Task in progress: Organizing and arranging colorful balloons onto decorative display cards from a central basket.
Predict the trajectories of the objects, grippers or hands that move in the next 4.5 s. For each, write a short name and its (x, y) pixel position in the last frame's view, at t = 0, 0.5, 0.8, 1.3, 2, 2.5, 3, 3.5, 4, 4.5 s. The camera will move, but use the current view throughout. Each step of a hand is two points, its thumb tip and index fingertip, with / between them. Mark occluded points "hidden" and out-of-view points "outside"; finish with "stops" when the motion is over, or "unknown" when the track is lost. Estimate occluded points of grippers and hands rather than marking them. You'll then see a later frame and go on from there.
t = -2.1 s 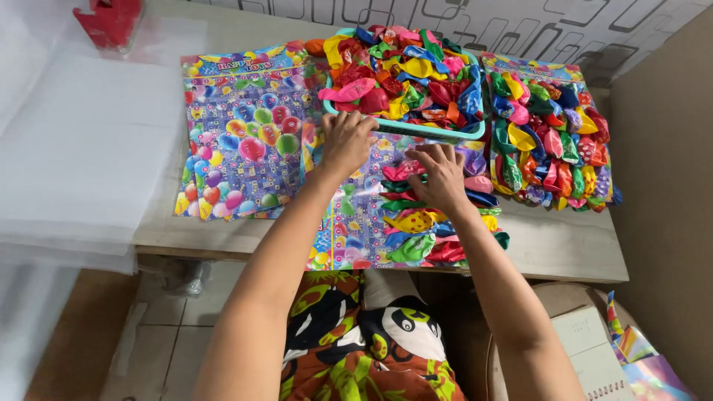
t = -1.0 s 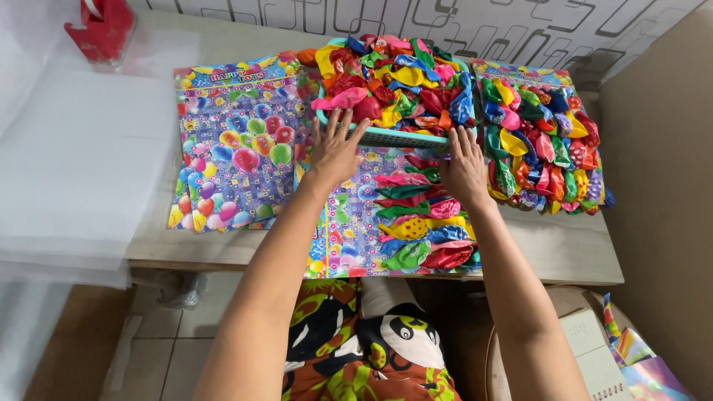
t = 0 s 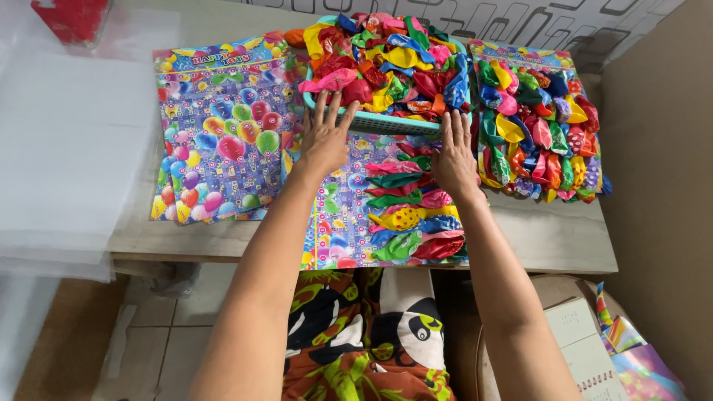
orange balloon: (438, 106) (438, 106) (438, 106) (439, 99) (403, 153) hidden hidden hidden hidden hidden
left hand: (347, 147)/(355, 103) (346, 151)/(355, 103) (346, 146)/(355, 107) (345, 144)/(350, 132) (361, 152)/(358, 137) stops
right hand: (435, 155)/(447, 115) (431, 166)/(445, 116) (442, 143)/(442, 115) (455, 79)/(448, 79) (383, 155)/(382, 147) (369, 162)/(366, 161) (369, 160)/(371, 158) stops

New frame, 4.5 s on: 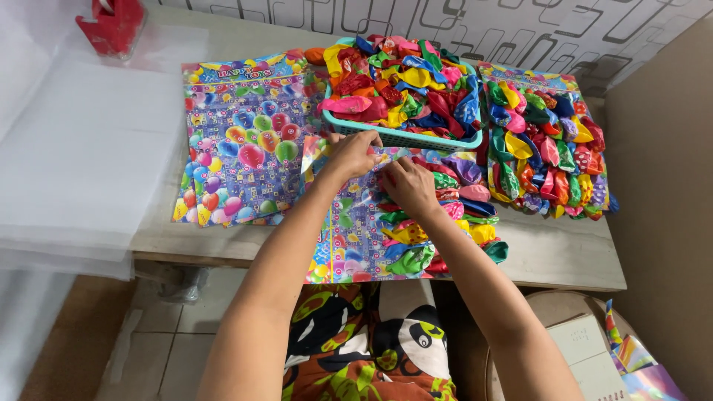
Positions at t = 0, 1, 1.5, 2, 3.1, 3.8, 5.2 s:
left hand: (379, 158)/(380, 150) (379, 158)/(379, 148) (379, 159)/(378, 150) (379, 159)/(378, 150) (358, 152)/(372, 123) (362, 152)/(367, 127) (369, 151)/(375, 119)
right hand: (384, 172)/(389, 172) (385, 170)/(388, 167) (384, 172)/(382, 170) (386, 176)/(381, 172) (445, 136)/(437, 129) (443, 137)/(435, 135) (419, 110)/(422, 105)

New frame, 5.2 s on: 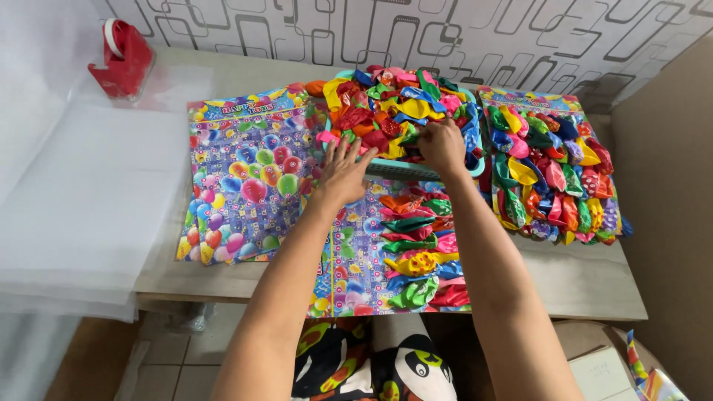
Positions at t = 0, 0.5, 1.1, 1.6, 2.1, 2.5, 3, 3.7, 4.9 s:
dark green balloon: hidden (437, 114) (415, 186) (395, 190) hidden hidden hidden (392, 197) (396, 203)
left hand: (369, 184)/(374, 152) (365, 180)/(376, 146) (387, 188)/(388, 177) (371, 189)/(371, 177) (373, 184)/(378, 178) stops
right hand: (418, 140)/(421, 134) (453, 112)/(453, 110) (435, 184)/(439, 183) (391, 195)/(394, 184) (384, 190)/(386, 186) (384, 195)/(382, 192) stops

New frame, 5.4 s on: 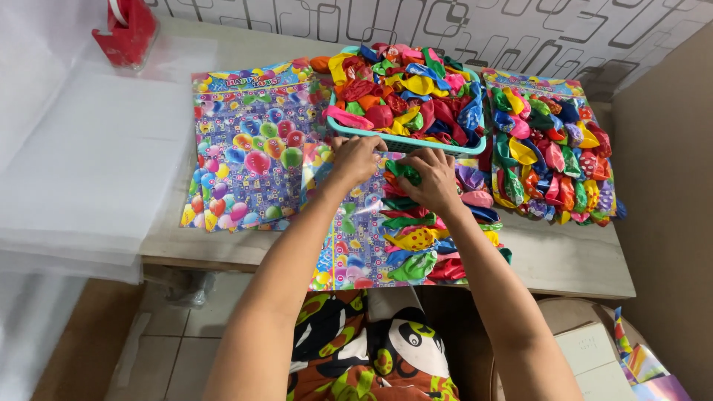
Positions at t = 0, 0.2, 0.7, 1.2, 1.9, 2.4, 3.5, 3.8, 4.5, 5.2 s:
red patterned balloon: hidden hidden hidden hidden hidden hidden hidden hidden (376, 192) (350, 226)
left hand: (377, 157)/(385, 151) (380, 156)/(386, 149) (368, 205)/(364, 184) (375, 207)/(371, 184) (359, 235)/(352, 210) (342, 189)/(352, 167) (368, 152)/(374, 122) (355, 141)/(369, 123) (327, 224)/(330, 201) (338, 275)/(334, 261)
right hand: (399, 179)/(401, 164) (419, 165)/(426, 164) (413, 226)/(420, 193) (416, 220)/(425, 195) (409, 236)/(425, 212) (431, 203)/(439, 187) (437, 125)/(436, 112) (404, 120)/(404, 108) (396, 186)/(390, 180) (347, 227)/(343, 223)

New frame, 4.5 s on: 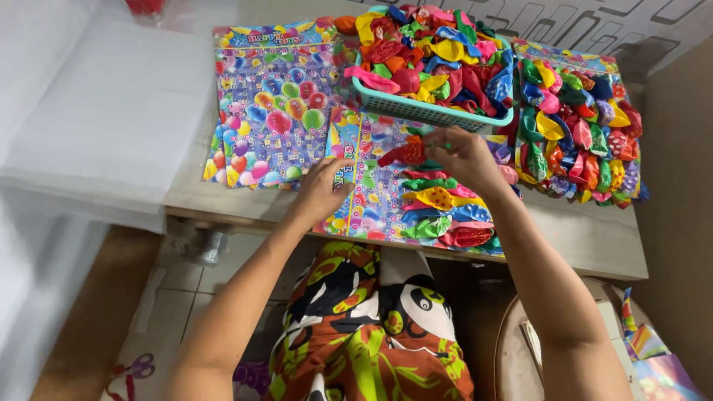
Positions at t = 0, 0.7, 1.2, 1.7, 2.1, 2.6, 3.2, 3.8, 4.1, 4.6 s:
red patterned balloon: (405, 155) (373, 191) (369, 223) (379, 222) (388, 241) (385, 236) stops
left hand: (351, 187)/(355, 164) (360, 237)/(358, 223) (361, 223)/(354, 229) (362, 220)/(354, 228) stops
right hand: (427, 150)/(420, 144) (370, 192)/(366, 188) (367, 222)/(367, 216) (369, 223)/(374, 220) (373, 224)/(369, 223) (371, 223)/(366, 216) (374, 219)/(363, 211) (369, 220)/(362, 211) (371, 215)/(367, 209) (370, 220)/(371, 217)

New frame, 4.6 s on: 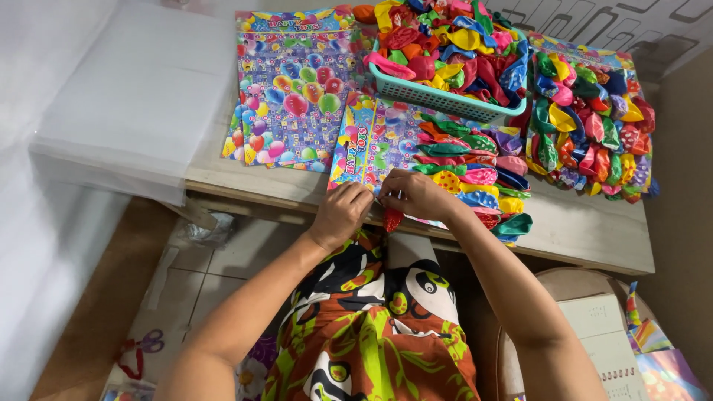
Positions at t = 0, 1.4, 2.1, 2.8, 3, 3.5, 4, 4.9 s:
red patterned balloon: (392, 217) (391, 215) (399, 198) stops
pink balloon: (392, 67) (392, 67) (392, 67) (395, 66) (411, 62) (422, 127) (429, 173) (389, 190)
left hand: (372, 196)/(367, 204) (369, 198)/(371, 201) (373, 129)/(386, 108) (366, 62)/(356, 52) (373, 66)/(359, 48) (406, 133)/(404, 118) (390, 175)/(388, 157) (360, 180)/(353, 167)
right hand: (382, 199)/(382, 197) (394, 214)/(386, 190) (433, 105)/(425, 93) (408, 79)/(408, 70) (424, 70)/(422, 64) (436, 123)/(437, 117) (442, 167)/(441, 157) (383, 191)/(380, 188)

